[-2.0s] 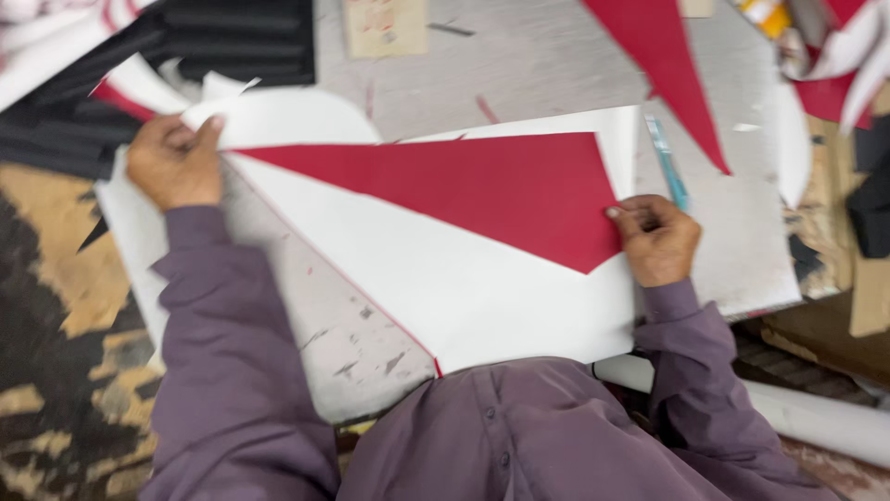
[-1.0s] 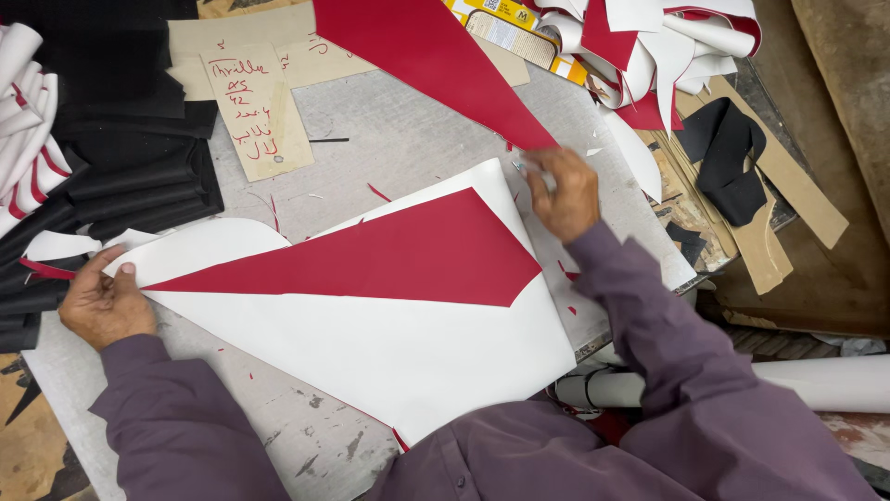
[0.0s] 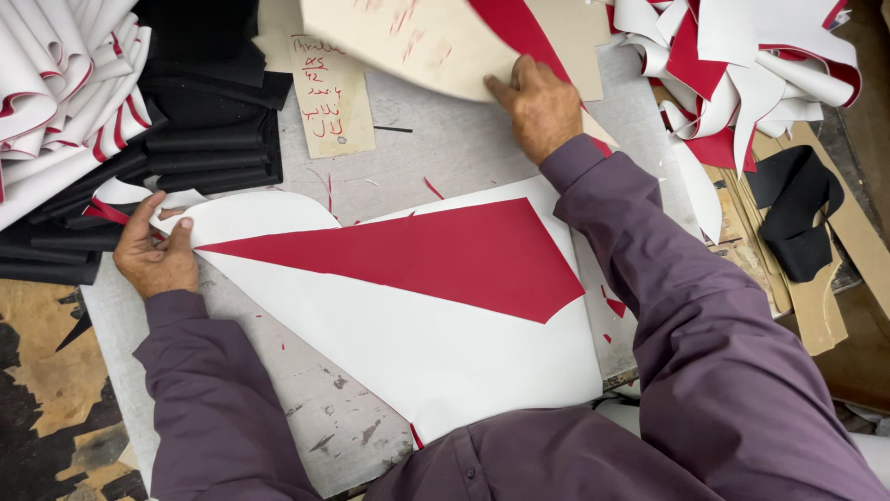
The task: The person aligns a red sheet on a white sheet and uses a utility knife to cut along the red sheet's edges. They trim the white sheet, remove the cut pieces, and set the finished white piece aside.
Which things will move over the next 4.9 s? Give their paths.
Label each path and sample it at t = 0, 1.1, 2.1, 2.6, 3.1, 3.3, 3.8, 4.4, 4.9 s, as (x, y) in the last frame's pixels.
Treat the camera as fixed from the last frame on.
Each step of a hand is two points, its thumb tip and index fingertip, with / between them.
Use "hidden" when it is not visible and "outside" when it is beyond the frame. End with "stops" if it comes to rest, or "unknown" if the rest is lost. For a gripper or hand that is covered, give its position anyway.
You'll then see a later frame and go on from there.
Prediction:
tapered cardboard pattern with yellow printed back: (424, 35) (512, 139) stops
rounded white offcut with curled tail: (257, 216) (266, 198) (276, 201) (271, 215) stops
left hand: (190, 223)/(163, 193) (203, 209)/(149, 217) (243, 218)/(215, 208) (312, 258)/(306, 240) (367, 281)/(358, 239) (380, 285)/(365, 245) (387, 281)/(369, 250) (367, 289)/(353, 259) (373, 281)/(351, 253)
right hand: (513, 87)/(492, 73) (550, 313)/(562, 277) (547, 311)/(557, 281) (572, 278)/(573, 270) (572, 280)/(573, 272) (550, 267)/(550, 255) (429, 196)/(419, 195) (622, 253)/(609, 248) (570, 329)/(569, 298)

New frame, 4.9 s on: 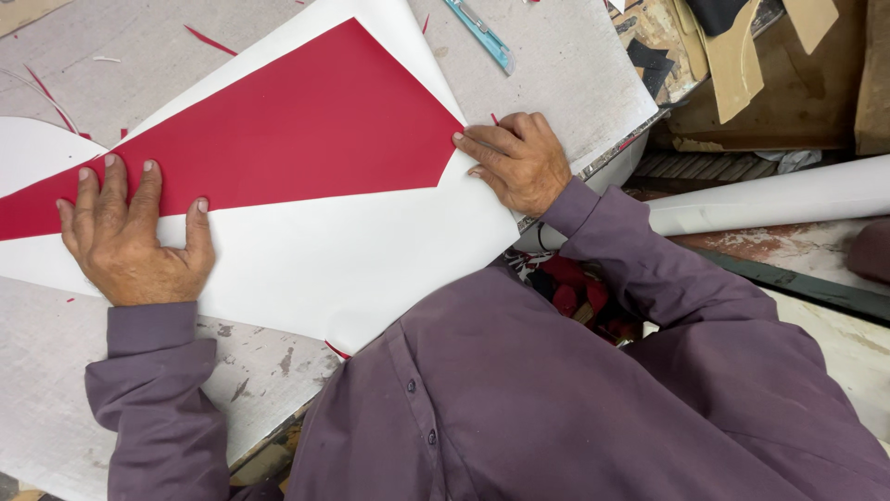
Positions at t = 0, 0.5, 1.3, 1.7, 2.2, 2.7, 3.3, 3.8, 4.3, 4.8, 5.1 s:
teal utility knife: (480, 31) (480, 31) (480, 31) outside outside (192, 207) (186, 210) (167, 222) (177, 216) (11, 169) outside
rounded white offcut with curled tail: (35, 146) (35, 146) (35, 146) (35, 146) (35, 146) (35, 146) outside outside outside stops
left hand: (198, 201)/(151, 172) (156, 207)/(117, 187) (67, 189)/outside (88, 194)/outside (99, 195)/(18, 202) (44, 210)/outside outside outside outside (61, 205)/outside (75, 218)/(2, 220)
right hand: (470, 176)/(457, 140) (473, 160)/(462, 131) outside outside outside (204, 183)/(153, 163) (205, 181)/(162, 165) (198, 177)/(158, 162) (205, 175)/(168, 157) (119, 150)/(71, 126) (7, 200)/outside

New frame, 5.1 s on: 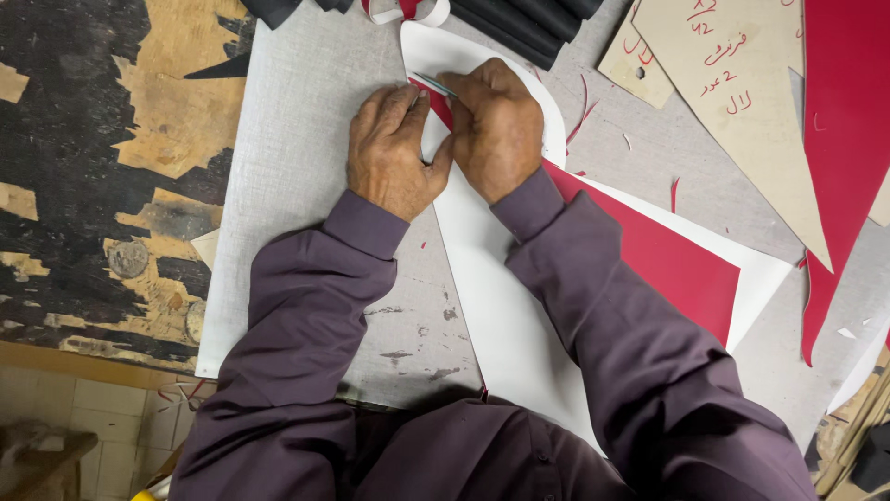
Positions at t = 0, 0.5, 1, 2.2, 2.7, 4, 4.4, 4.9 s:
teal utility knife: (437, 86) (427, 84) (471, 120) (538, 82) (514, 82) (525, 151) (568, 185) (606, 200)
rounded white offcut with curled tail: (480, 56) (480, 56) (480, 56) (480, 56) (479, 77) (493, 89) stops
left hand: (444, 139)/(421, 97) (442, 144)/(422, 96) (450, 141)/(416, 104) (523, 205)/(496, 165) (511, 188)/(501, 166) (506, 188)/(495, 126) (502, 190)/(491, 125) (577, 265)/(565, 206)
right hand: (458, 106)/(445, 80) (449, 96)/(433, 78) (494, 146)/(483, 122) (512, 108)/(554, 67) (501, 118)/(537, 74) (545, 169)/(534, 148) (595, 223)/(581, 191) (622, 216)/(619, 195)

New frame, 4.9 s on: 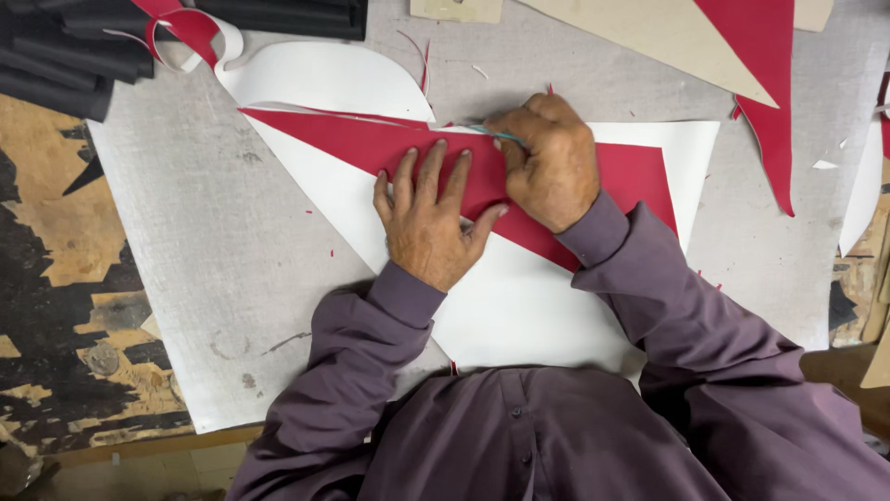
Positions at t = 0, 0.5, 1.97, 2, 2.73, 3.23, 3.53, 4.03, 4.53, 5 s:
teal utility knife: (494, 134) (456, 133) (581, 152) (588, 153) (729, 147) (704, 209) (689, 245) (665, 305) (718, 279) (660, 188)
long thin white strip with red back: hidden hidden (560, 135) (560, 135) (578, 125) hidden hidden hidden hidden hidden
left hand: (496, 208)/(459, 156) (506, 220)/(460, 168) (579, 256)/(568, 188) (579, 256)/(569, 186) (576, 253)/(571, 178) (577, 252)/(574, 178) (579, 249)/(578, 176) (637, 257)/(641, 198) (628, 261)/(632, 178) (632, 270)/(631, 175)
right hand: (512, 143)/(495, 125) (474, 141)/(461, 129) (610, 170)/(594, 146) (617, 169)/(600, 146) (722, 166)/(743, 141) unknown

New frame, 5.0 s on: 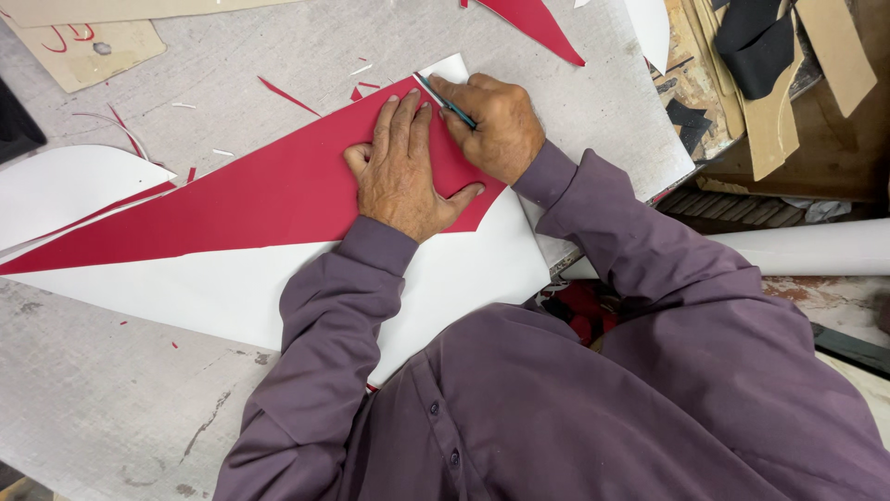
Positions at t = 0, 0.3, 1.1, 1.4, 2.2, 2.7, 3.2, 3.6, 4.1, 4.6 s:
teal utility knife: (451, 106) (453, 112) (523, 166) (557, 192) (521, 185) (494, 180) (568, 173) (687, 195) (607, 226) (505, 266)
small white triangular offcut: (448, 70) (448, 70) (448, 70) (448, 70) (449, 14) outside stops
left hand: (481, 194)/(422, 108) (485, 195)/(425, 108) (483, 195)/(428, 97) (485, 193)/(419, 96) (486, 187)/(421, 101) (392, 161)/(380, 130) (212, 319)/(170, 306) (209, 323)/(168, 310) (209, 322)/(168, 309) (218, 307)/(167, 296)
right hand: (448, 114)/(434, 79) (445, 108)/(437, 96) (525, 210)/(518, 192) (565, 205)/(548, 182) unknown

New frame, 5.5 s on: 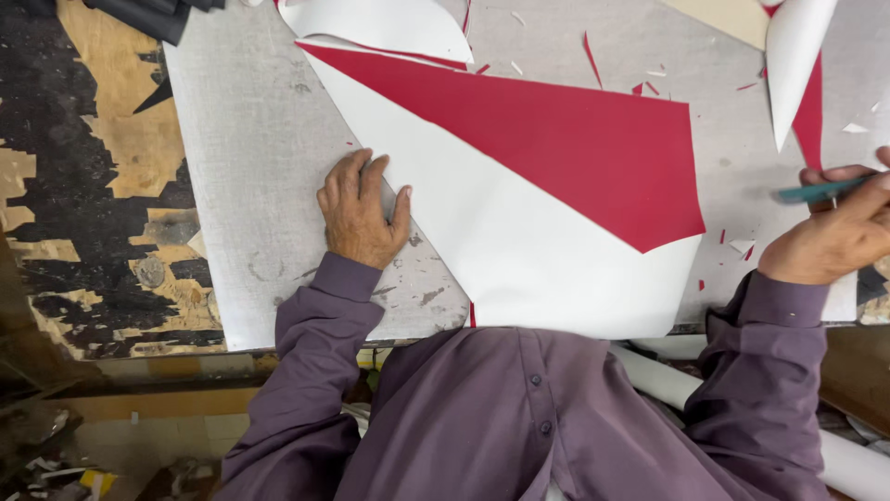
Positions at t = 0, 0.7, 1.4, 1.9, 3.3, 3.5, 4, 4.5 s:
teal utility knife: (823, 189) (548, 243) (545, 229) (524, 202) (349, 64) (353, 61) (385, 82) (389, 59)
rounded white offcut with curled tail: (389, 25) (389, 25) (389, 25) (402, 18) outside outside (400, 6) (353, 2)
left hand: (404, 189)/(381, 157) (360, 105)/(353, 61) (358, 106)/(352, 67) (312, 38)/(309, 12) (322, 34)/(328, 6) (325, 35)/(331, 9) (327, 35)/(333, 13) (328, 70)/(283, 31)
right hand: (864, 176)/(842, 158) (563, 252)/(529, 241) (564, 241)/(535, 239) (529, 205)/(506, 187) (342, 65)/(318, 49) (352, 69)/(328, 55) (383, 91)/(364, 77) (404, 74)/(384, 47)

